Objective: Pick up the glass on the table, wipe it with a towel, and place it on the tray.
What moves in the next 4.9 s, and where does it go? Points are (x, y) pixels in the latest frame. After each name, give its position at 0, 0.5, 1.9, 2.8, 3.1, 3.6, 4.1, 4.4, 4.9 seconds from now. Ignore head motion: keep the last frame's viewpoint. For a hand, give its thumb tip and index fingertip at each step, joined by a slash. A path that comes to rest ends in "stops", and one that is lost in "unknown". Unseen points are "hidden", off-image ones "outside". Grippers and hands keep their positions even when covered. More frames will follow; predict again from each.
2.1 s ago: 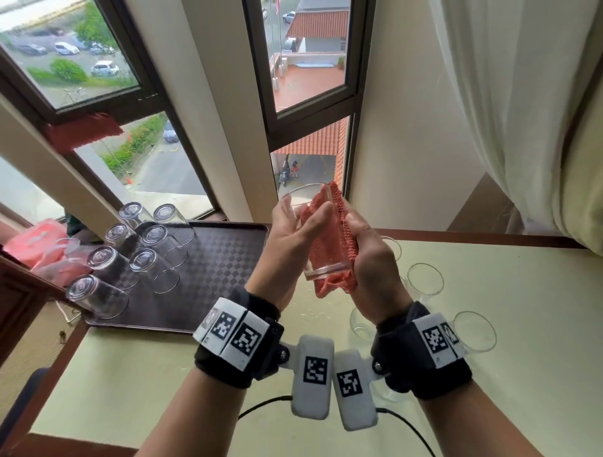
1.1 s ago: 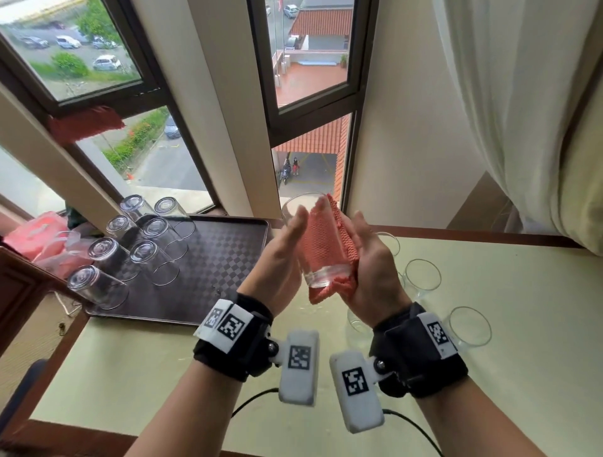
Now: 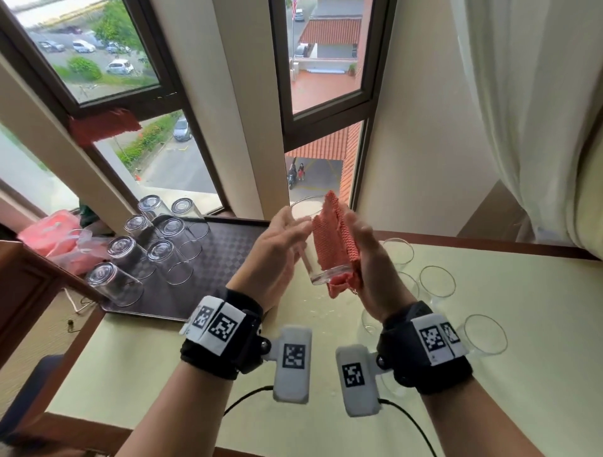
clear drinking glass: (321, 240) (318, 238) (309, 233) (296, 232) (303, 231) (318, 239) (316, 243) (326, 246) (319, 236)
red-orange towel: (338, 243) (335, 242) (333, 263) (333, 249) (338, 243) (343, 232) (343, 233) (348, 236) (344, 239)
left hand: (325, 224)/(298, 210) (327, 219)/(316, 209) (321, 213)/(333, 220) (313, 243)/(280, 214) (318, 243)/(290, 214) (329, 252)/(302, 214) (326, 256)/(302, 218) (331, 261)/(310, 220) (327, 255)/(304, 212)
right hand: (351, 213)/(321, 201) (345, 214)/(321, 197) (340, 215)/(308, 212) (335, 218)/(325, 210) (353, 214)/(332, 208) (366, 203)/(331, 209) (372, 208)/(331, 213) (381, 209)/(335, 216) (379, 209)/(337, 214)

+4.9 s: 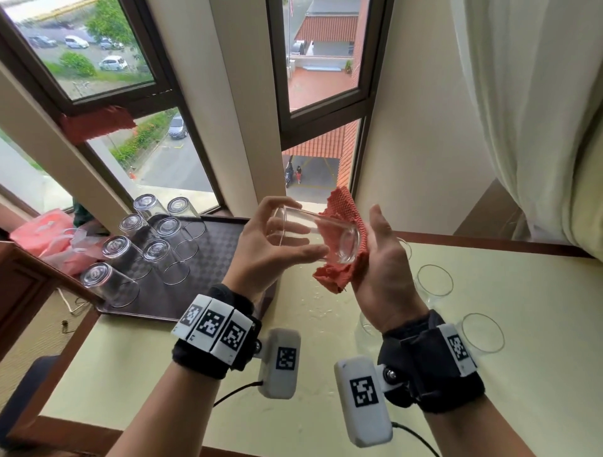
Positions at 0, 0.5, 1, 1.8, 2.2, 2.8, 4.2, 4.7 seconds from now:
clear drinking glass: (318, 236) (322, 242) (323, 241) (329, 254) (341, 262) (312, 240) (306, 247) (301, 238)
red-orange towel: (343, 238) (346, 232) (344, 241) (352, 271) (365, 275) (336, 273) (374, 235) (340, 244)
left hand: (326, 255)/(303, 211) (327, 261)/(308, 214) (333, 265)/(308, 215) (336, 275)/(320, 240) (354, 300)/(343, 246) (324, 227)/(321, 221) (309, 260)/(293, 231) (313, 251)/(296, 227)
right hand: (378, 209)/(336, 214) (381, 208)/(338, 212) (370, 212)/(335, 216) (339, 252)/(338, 241) (341, 256)/(339, 244) (321, 267)/(312, 240) (383, 242)/(386, 217) (338, 277)/(333, 230)

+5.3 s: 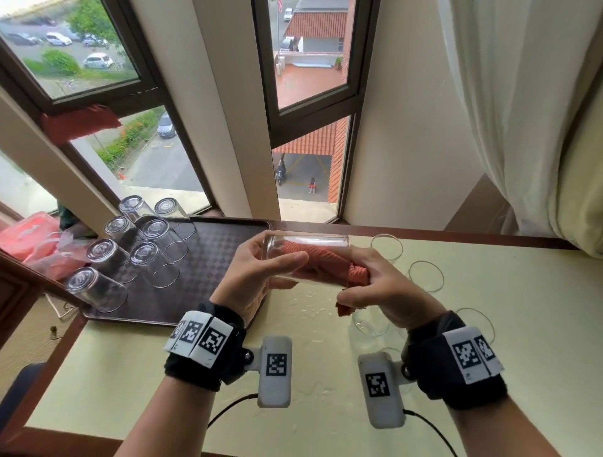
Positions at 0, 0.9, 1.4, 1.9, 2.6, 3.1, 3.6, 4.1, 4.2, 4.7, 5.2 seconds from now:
clear drinking glass: (307, 258) (292, 253) (310, 246) (314, 246) (313, 242) (313, 245) (311, 244) (303, 245) (298, 244) stops
red-orange towel: (325, 265) (312, 253) (328, 250) (328, 247) (328, 242) (329, 245) (326, 249) (319, 251) (315, 250) (312, 246) (306, 246)
left hand: (307, 265)/(299, 242) (287, 255)/(282, 240) (308, 248)/(307, 238) (317, 264)/(309, 238) (317, 254)/(312, 236) (314, 257)/(312, 244) (322, 269)/(308, 237) (309, 265)/(299, 235) (304, 255)/(292, 232) (306, 259)/(293, 229) (302, 263)/(290, 228)
right hand: (335, 294)/(303, 250) (326, 283)/(311, 245) (331, 276)/(322, 250) (330, 273)/(328, 244) (331, 268)/(333, 242) (339, 271)/(331, 245) (341, 270)/(335, 250) (337, 272)/(321, 255) (321, 275)/(314, 253) (314, 269)/(314, 243) (315, 270)/(314, 249)

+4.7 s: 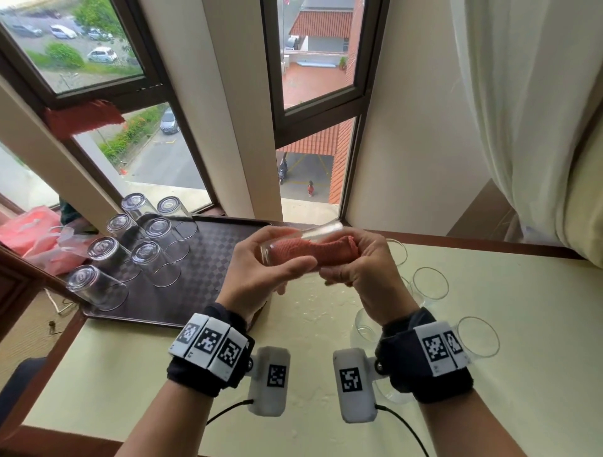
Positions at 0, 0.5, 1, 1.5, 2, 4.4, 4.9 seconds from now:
left hand: (312, 266)/(298, 234) (308, 269)/(296, 232) (307, 263)/(305, 242) (317, 279)/(305, 238) (314, 278)/(304, 239) unknown

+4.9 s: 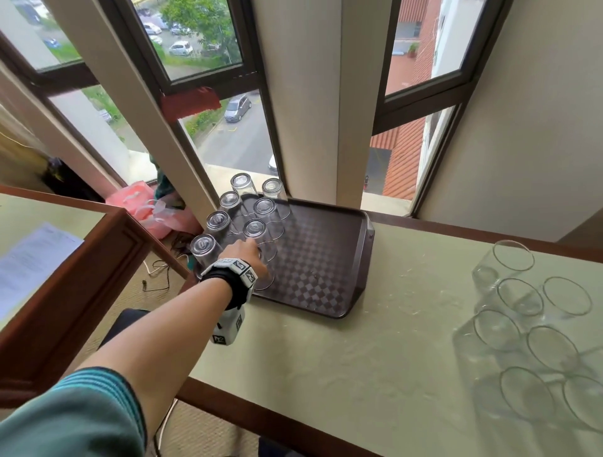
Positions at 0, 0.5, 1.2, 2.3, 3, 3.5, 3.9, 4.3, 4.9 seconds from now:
red-orange towel: hidden hidden hidden hidden (495, 266) (498, 253) (486, 245) (487, 250) (480, 247)
clear drinking glass: (488, 335) (488, 335) (488, 335) hidden (452, 254) (455, 255) (457, 253) (458, 253) (452, 247)

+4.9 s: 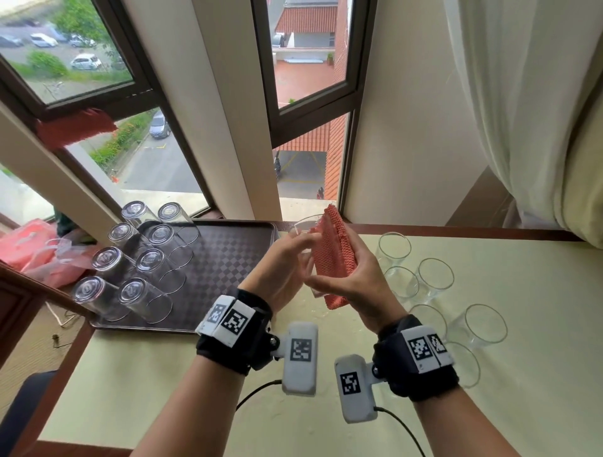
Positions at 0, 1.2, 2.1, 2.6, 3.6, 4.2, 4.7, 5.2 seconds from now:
red-orange towel: (334, 253) (336, 250) (343, 248) (344, 244) (337, 247) stops
clear drinking glass: (316, 254) (317, 249) (324, 249) (323, 241) (322, 248) (325, 255) stops
left hand: (331, 239)/(336, 237) (339, 227)/(312, 212) (324, 235)/(311, 221) (323, 235)/(308, 214) (322, 229)/(295, 212) (341, 244)/(307, 216) (337, 238)/(298, 210) (330, 233)/(301, 219)
right hand: (304, 279)/(324, 221) (304, 279)/(324, 216) (315, 273)/(334, 216) (315, 270)/(334, 209) (355, 226)/(339, 203) (346, 237)/(341, 208) stops

